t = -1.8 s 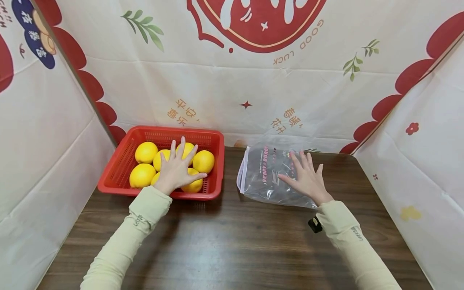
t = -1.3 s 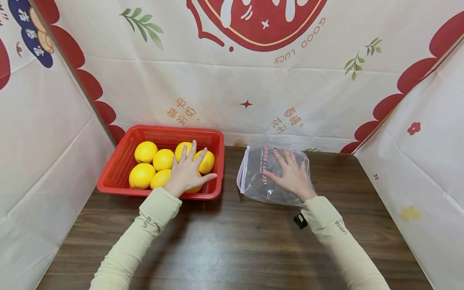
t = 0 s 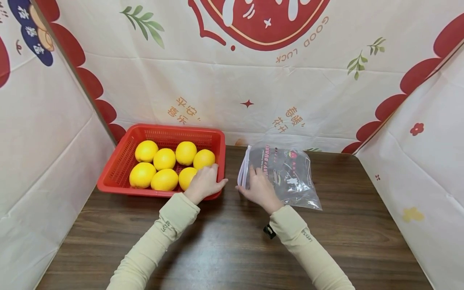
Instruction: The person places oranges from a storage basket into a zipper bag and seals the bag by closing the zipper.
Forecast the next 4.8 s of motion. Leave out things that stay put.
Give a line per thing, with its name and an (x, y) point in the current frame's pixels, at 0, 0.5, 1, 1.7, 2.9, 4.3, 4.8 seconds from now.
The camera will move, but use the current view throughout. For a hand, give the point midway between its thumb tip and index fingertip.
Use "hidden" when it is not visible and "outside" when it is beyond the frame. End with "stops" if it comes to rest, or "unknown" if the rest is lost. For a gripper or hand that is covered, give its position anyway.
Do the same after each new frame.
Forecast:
clear plastic zipper bag: (279, 176) (279, 176) (279, 176) (279, 177) (278, 171) (271, 164) (273, 165)
left hand: (229, 176) (228, 177) (228, 177) (228, 178) (229, 178) (258, 152) (255, 152)
right hand: (251, 176) (248, 189) (250, 192) (255, 190) (264, 176) (267, 176) (258, 179)

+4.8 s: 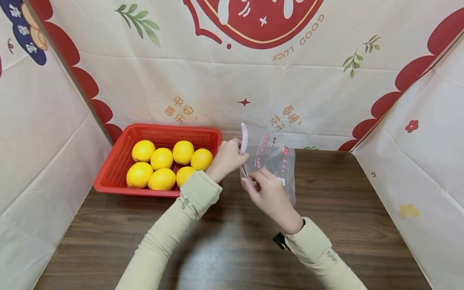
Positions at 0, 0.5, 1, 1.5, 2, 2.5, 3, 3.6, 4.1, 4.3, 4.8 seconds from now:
clear plastic zipper bag: (270, 163) (268, 172) (263, 167) (266, 166) (262, 163) (262, 159) (265, 164) (264, 169) (266, 169) (266, 172) (271, 176)
left hand: (252, 151) (254, 151) (255, 149) (251, 147) (240, 148) (235, 153) (246, 157) (244, 160) (245, 164) (245, 165) (216, 158)
right hand: (255, 177) (255, 144) (253, 142) (265, 140) (290, 143) (302, 136) (289, 150) (290, 152) (283, 149) (278, 151) (276, 153)

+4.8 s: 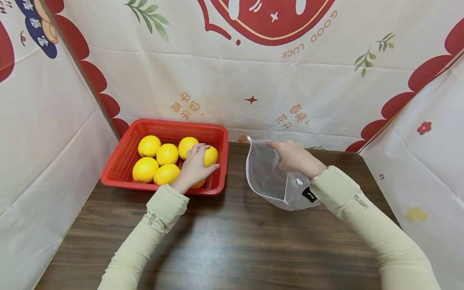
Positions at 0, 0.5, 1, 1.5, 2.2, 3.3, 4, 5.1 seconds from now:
orange: (196, 179) (195, 175) (195, 175) (196, 175) (200, 173) (251, 163) (252, 175) (272, 162)
left hand: (222, 156) (208, 169) (208, 172) (208, 173) (211, 167) (257, 156) (260, 168) (259, 165)

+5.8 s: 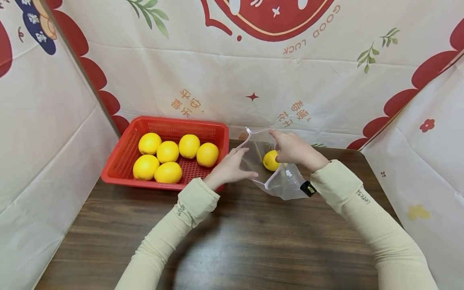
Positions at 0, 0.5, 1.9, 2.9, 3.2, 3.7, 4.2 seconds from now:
orange: (168, 173) (168, 173) (170, 172) (170, 173) (171, 172) (176, 168) (203, 159)
left hand: (260, 161) (222, 151) (183, 169) (183, 170) (182, 169) (186, 164) (212, 154)

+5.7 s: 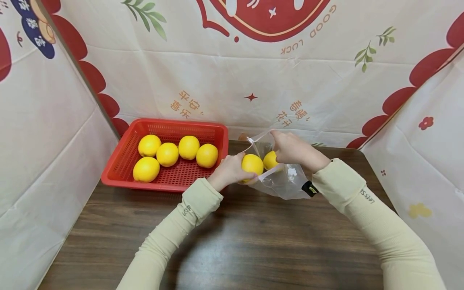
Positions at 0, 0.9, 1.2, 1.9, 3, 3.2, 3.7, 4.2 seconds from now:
clear plastic zipper bag: (276, 167) (273, 163) (270, 164) stops
orange: (252, 167) (285, 182) stops
left hand: (258, 167) (259, 158) (256, 157) (192, 148) (166, 163) stops
right hand: (283, 145) (287, 135) (284, 137) (278, 138) stops

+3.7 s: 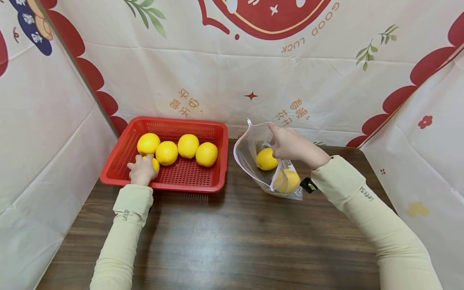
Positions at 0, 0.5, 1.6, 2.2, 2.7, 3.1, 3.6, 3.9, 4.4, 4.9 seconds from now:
orange: (147, 167) (148, 165) (248, 148) (246, 162) (259, 171) stops
left hand: (162, 163) (163, 162) (258, 141) (259, 161) (255, 158) (257, 159) (253, 157) (237, 139) (222, 140) (220, 146)

